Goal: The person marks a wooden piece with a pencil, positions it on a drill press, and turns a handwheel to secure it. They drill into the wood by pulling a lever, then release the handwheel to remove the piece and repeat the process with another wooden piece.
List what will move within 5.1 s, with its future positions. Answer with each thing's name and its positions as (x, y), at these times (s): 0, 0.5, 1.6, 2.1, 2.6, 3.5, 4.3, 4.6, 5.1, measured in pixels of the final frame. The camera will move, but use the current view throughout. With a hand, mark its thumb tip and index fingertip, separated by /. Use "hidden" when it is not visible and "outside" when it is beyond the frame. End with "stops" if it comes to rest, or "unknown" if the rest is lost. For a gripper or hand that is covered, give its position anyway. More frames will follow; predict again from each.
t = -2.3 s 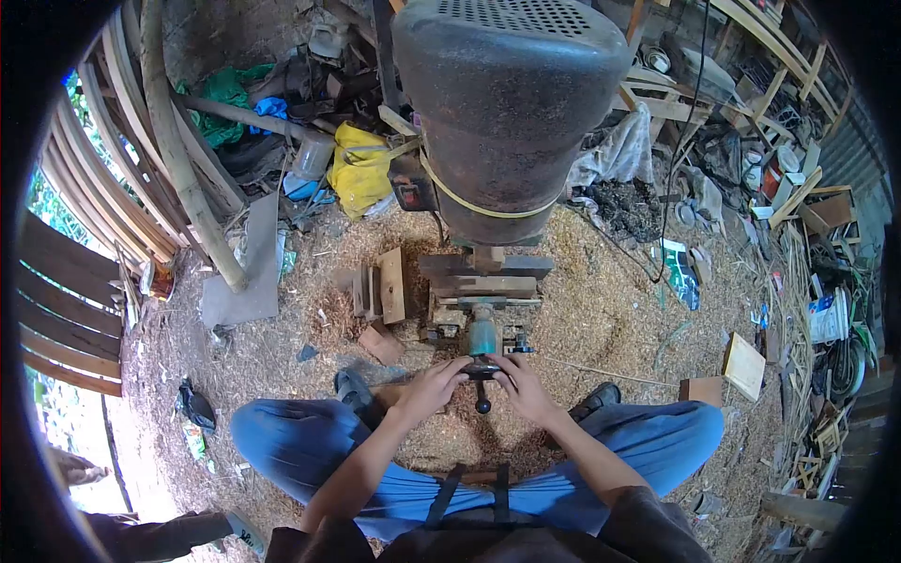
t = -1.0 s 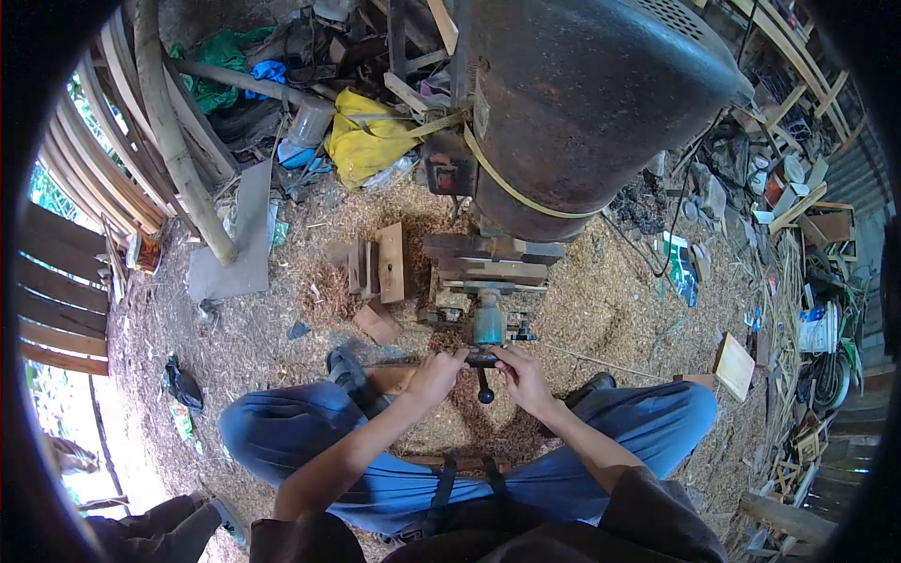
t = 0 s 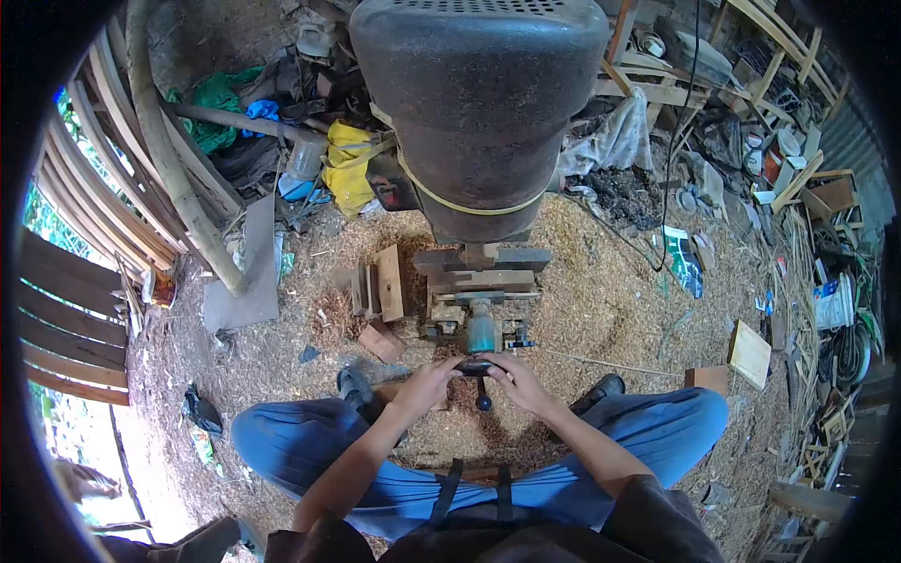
left hand: (445, 377)/(461, 357) (446, 378)/(462, 360) (456, 376)/(457, 357) (456, 375)/(460, 360) (446, 381)/(456, 362) (463, 374)/(468, 355) (451, 375)/(460, 360) (446, 374)/(461, 359) (472, 345)/(460, 307)
right hand: (489, 369)/(482, 354) (484, 369)/(479, 356) (474, 369)/(471, 351) (482, 369)/(476, 357) (481, 368)/(474, 357) (486, 372)/(482, 352) (473, 369)/(469, 357) (470, 369)/(469, 357) (515, 290)/(519, 272)

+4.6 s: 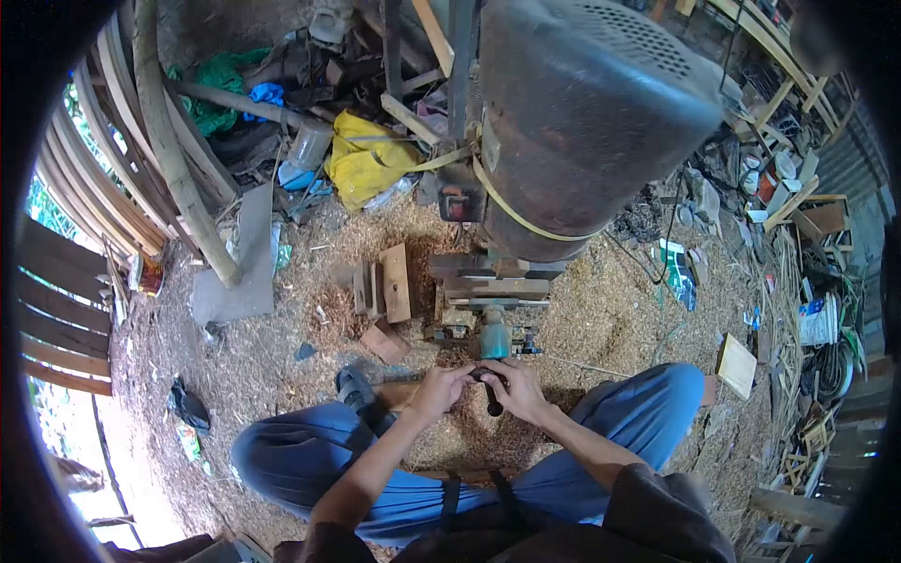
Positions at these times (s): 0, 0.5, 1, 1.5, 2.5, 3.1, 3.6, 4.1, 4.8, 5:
black handwheel with knob: (484, 374) (498, 377) stops
green drill lever with black grip: hidden (627, 2) (619, 16) (695, 192) (661, 355) (701, 239) (675, 334) (681, 296) hidden hidden
left hand: (460, 380)/(476, 366) (503, 355)/(495, 318) (573, 240)/(587, 185) (541, 278)/(563, 215) (494, 316)/(476, 278) (503, 305)/(475, 267) (495, 301)/(482, 273) (485, 304)/(469, 270) (498, 346)/(493, 321) (505, 370)/(501, 347)
right hand: (486, 376)/(484, 364) (549, 304)/(549, 285) (630, 21)/(602, 22) (706, 206)/(672, 172) (691, 345)/(633, 324) (696, 261)/(657, 225) (664, 340)/(645, 289) (668, 296)/(646, 259) (630, 226)/(618, 207) (561, 322)/(564, 308)

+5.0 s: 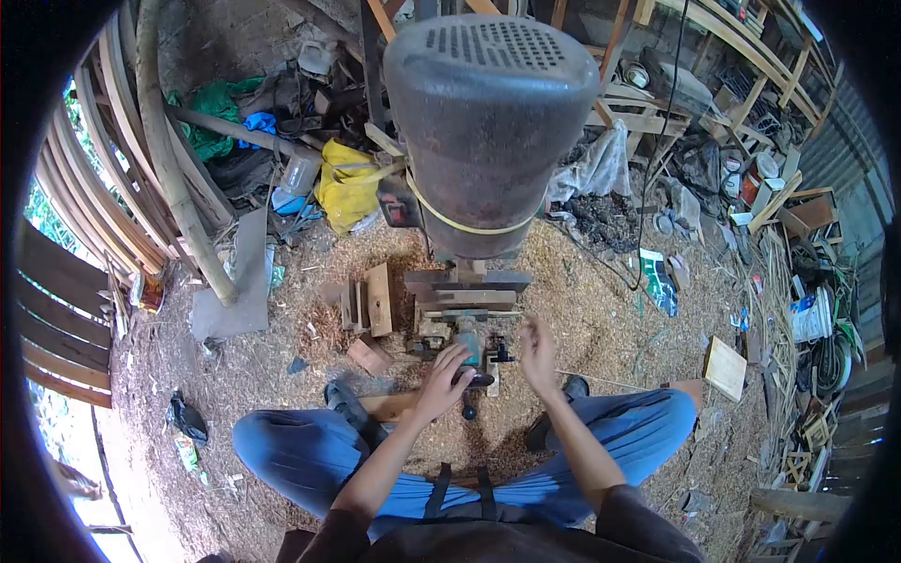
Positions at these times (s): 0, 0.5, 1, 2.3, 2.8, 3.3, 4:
right hand: (524, 328)/(529, 315) (496, 356)/(507, 355) (490, 357)/(500, 362) (498, 355)/(502, 363) (494, 354)/(507, 363) (500, 351)/(506, 364) (520, 354)/(518, 356)

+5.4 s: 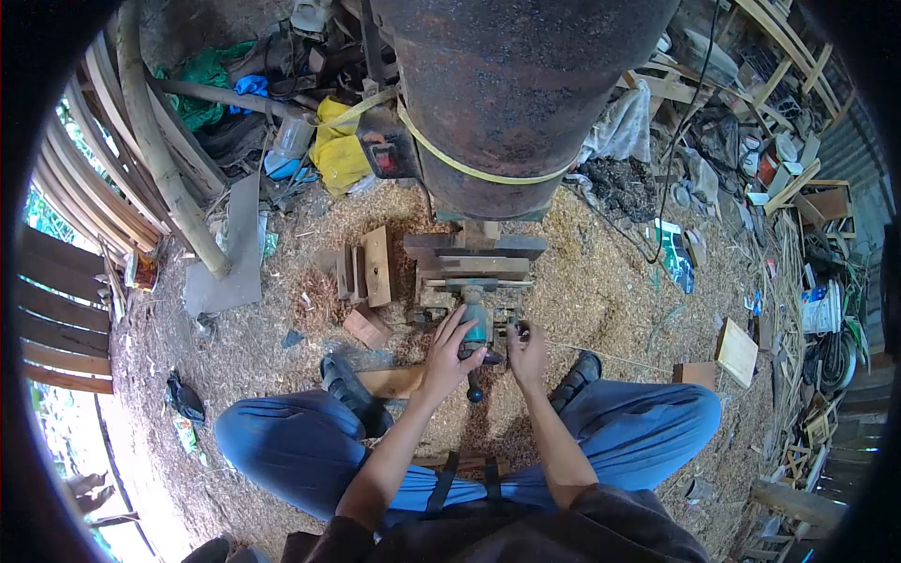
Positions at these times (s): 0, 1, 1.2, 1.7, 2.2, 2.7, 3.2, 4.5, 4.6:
right hand: (519, 326)/(524, 325) (532, 329)/(530, 330) (512, 329)/(522, 328) (510, 330)/(510, 332) (510, 330)/(525, 325) (524, 327)/(506, 330) (502, 332)/(518, 327) (523, 327)/(502, 333) (527, 327)/(500, 334)

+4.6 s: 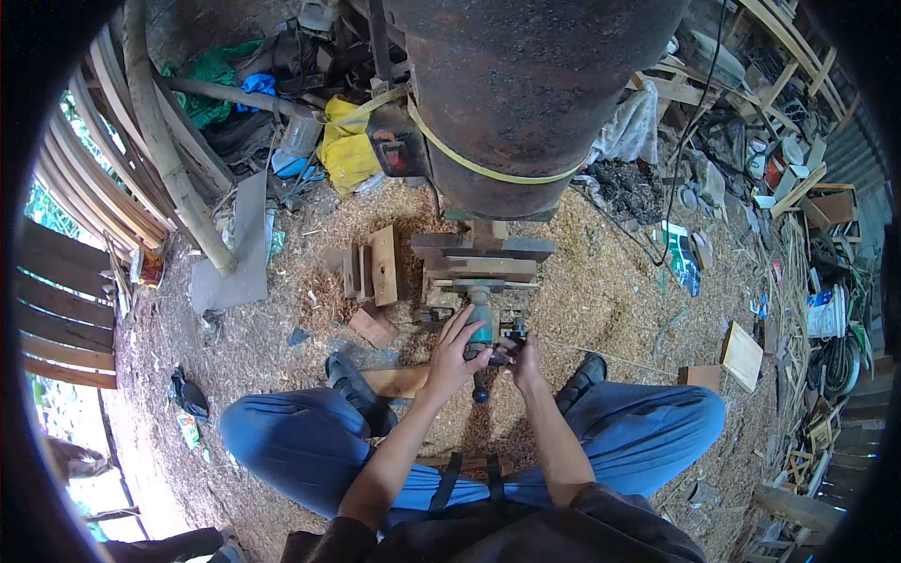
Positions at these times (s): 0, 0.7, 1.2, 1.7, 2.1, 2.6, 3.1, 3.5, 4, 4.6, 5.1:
right hand: (534, 328)/(506, 335) (520, 327)/(524, 324) (532, 325)/(510, 331) (510, 337)/(530, 325) (507, 334)/(532, 318) (521, 338)/(523, 334) (520, 337)/(530, 332) (520, 334)/(523, 338) (513, 329)/(529, 333) (511, 334)/(535, 323) (506, 341)/(527, 333)

